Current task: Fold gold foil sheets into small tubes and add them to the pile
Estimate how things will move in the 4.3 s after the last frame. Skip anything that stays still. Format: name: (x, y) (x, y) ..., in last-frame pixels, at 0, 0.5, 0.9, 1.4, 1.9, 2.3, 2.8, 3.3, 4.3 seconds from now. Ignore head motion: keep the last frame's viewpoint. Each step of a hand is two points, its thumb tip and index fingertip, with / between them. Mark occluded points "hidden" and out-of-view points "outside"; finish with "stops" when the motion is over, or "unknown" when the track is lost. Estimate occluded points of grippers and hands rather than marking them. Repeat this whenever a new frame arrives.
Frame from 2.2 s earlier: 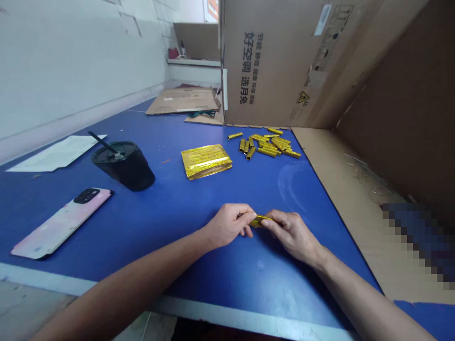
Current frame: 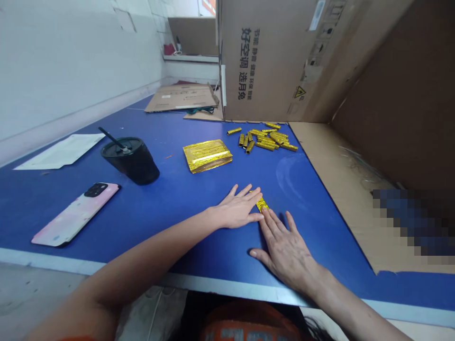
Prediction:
small folded gold foil sheet: (262, 205) (262, 207) (260, 210) (256, 211) (257, 208) (251, 204) (254, 205) (252, 205) (251, 204)
left hand: (263, 217)/(264, 195) (261, 231)/(262, 205) (264, 263)/(262, 222) (263, 262)/(262, 219) (245, 231)/(248, 209) (273, 250)/(266, 207) (253, 236)/(247, 202) (248, 231)/(247, 209) (248, 232)/(247, 209)
right hand: (250, 251)/(258, 217) (265, 234)/(265, 209) (263, 227)/(263, 204) (258, 233)/(257, 207) (264, 237)/(265, 208) (264, 236)/(263, 209) (267, 219)/(261, 209) (268, 212)/(257, 207) (265, 211)/(254, 207)

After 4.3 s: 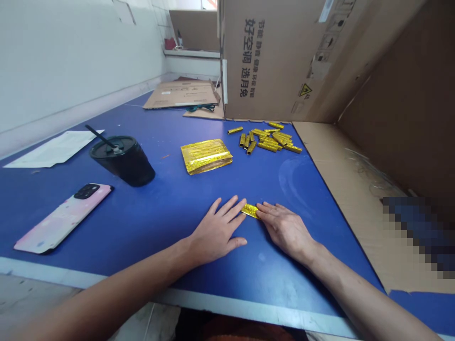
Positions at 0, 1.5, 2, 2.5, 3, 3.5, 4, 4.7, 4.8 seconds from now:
left hand: (247, 242)/(247, 216) (263, 283)/(258, 224) (263, 279)/(260, 223) (261, 272)/(257, 223) (286, 261)/(275, 208) (256, 251)/(252, 208) (253, 246)/(252, 205) (273, 248)/(272, 209) (270, 244)/(270, 208)
right hand: (266, 219)/(254, 213) (263, 234)/(260, 205) (252, 242)/(254, 205) (263, 239)/(265, 206) (264, 240)/(264, 210) (263, 242)/(264, 210) (255, 241)/(252, 210) (251, 275)/(249, 234) (251, 274)/(250, 232)

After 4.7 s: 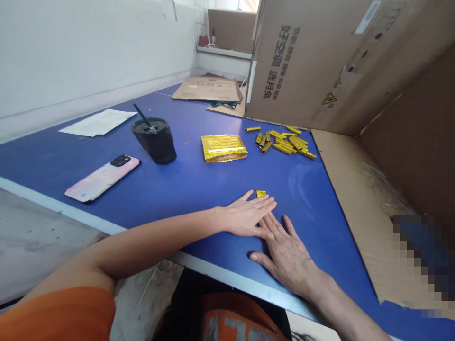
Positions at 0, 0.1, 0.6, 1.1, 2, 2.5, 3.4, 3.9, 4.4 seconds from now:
small folded gold foil sheet: (262, 198) (262, 198) (266, 205) (270, 207) (266, 205) (258, 197) (269, 208) (265, 209) (258, 197)
left hand: (273, 237)/(278, 204) (272, 233)/(276, 203) (263, 247)/(265, 208) (268, 267)/(268, 218) (258, 244)/(260, 210) (273, 240)/(273, 202) (267, 265)/(264, 219) (265, 263)/(264, 219) (259, 211)/(255, 186)
right hand: (250, 256)/(253, 222) (250, 255)/(254, 221) (271, 229)/(272, 205) (256, 241)/(258, 210) (271, 223)/(273, 203) (265, 232)/(264, 209) (276, 215)/(278, 200) (269, 222)/(268, 205) (264, 231)/(262, 210)

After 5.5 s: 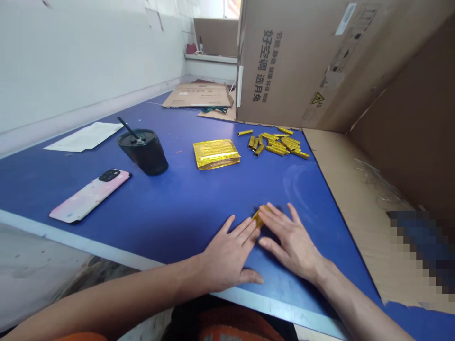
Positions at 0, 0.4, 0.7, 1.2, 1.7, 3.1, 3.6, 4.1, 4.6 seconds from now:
small folded gold foil sheet: (259, 217) (260, 217) (255, 209) (255, 204) (264, 196) (266, 195) (266, 198) stops
left hand: (265, 285)/(263, 232) (262, 283)/(261, 232) (245, 231)/(248, 209) (247, 212)/(249, 205) (255, 187)/(255, 195) (257, 188)/(258, 190) (255, 196)/(257, 195) (251, 197)/(255, 196) (252, 199)/(254, 202)
right hand: (258, 241)/(256, 214) (264, 226)/(263, 208) (264, 226)/(262, 210) (265, 209)/(261, 213) (276, 188)/(273, 200) (276, 198)/(276, 203) (276, 200)/(275, 204) (273, 203)/(270, 204) (280, 198)/(280, 201)

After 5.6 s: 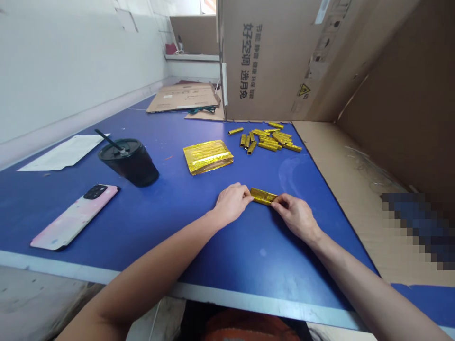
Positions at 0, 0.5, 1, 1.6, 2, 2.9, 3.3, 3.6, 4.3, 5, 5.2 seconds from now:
small folded gold foil sheet: (262, 197) (263, 198) (261, 196) (259, 203) (260, 203) (254, 209) (259, 223) (258, 221) (260, 210) stops
left hand: (251, 198)/(249, 199) (252, 195)/(248, 198) (252, 195)/(245, 196) (251, 194)/(247, 193) (251, 210)/(256, 205) (251, 221)/(254, 210) (254, 229)/(262, 224) (252, 226)/(256, 212) (255, 202)/(257, 202) (257, 203)/(257, 201) (259, 204)/(259, 204)
right hand: (274, 202)/(273, 205) (273, 202)/(274, 208) (271, 201)/(276, 207) (255, 222)/(255, 213) (254, 223)/(255, 212) (259, 213)/(259, 221) (263, 208)/(262, 206) (266, 210)/(265, 208) (269, 201)/(273, 210) (268, 201)/(270, 212) (265, 206)/(267, 213)

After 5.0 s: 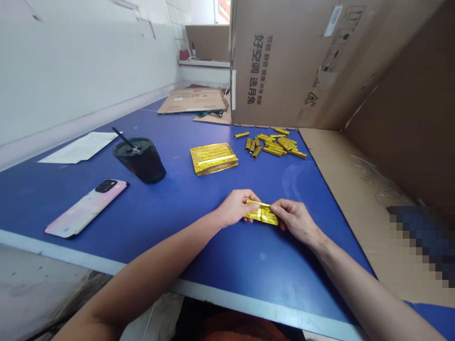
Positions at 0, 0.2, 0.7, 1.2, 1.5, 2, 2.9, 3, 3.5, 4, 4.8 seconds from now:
small folded gold foil sheet: (262, 212) (262, 214) (262, 224) (263, 219) (264, 215) (264, 213) (261, 213) stops
left hand: (259, 206)/(260, 205) (261, 207)/(261, 207) (265, 214)/(264, 217) (263, 205)/(261, 212) (258, 202)/(256, 206) (256, 201)/(256, 206) (252, 203)/(253, 208) (251, 203)/(252, 207) (249, 202)/(252, 205) (251, 202)/(251, 198) (252, 218)/(259, 207)
right hand: (270, 205)/(272, 216) (267, 209)/(269, 216) (263, 214)/(270, 226) (268, 212)/(269, 223) (269, 207)/(271, 218) (267, 209)/(268, 212) (271, 206)/(270, 214) (272, 207)/(271, 215) (274, 207)/(275, 217) (273, 210)/(266, 206) (267, 222)/(265, 208)

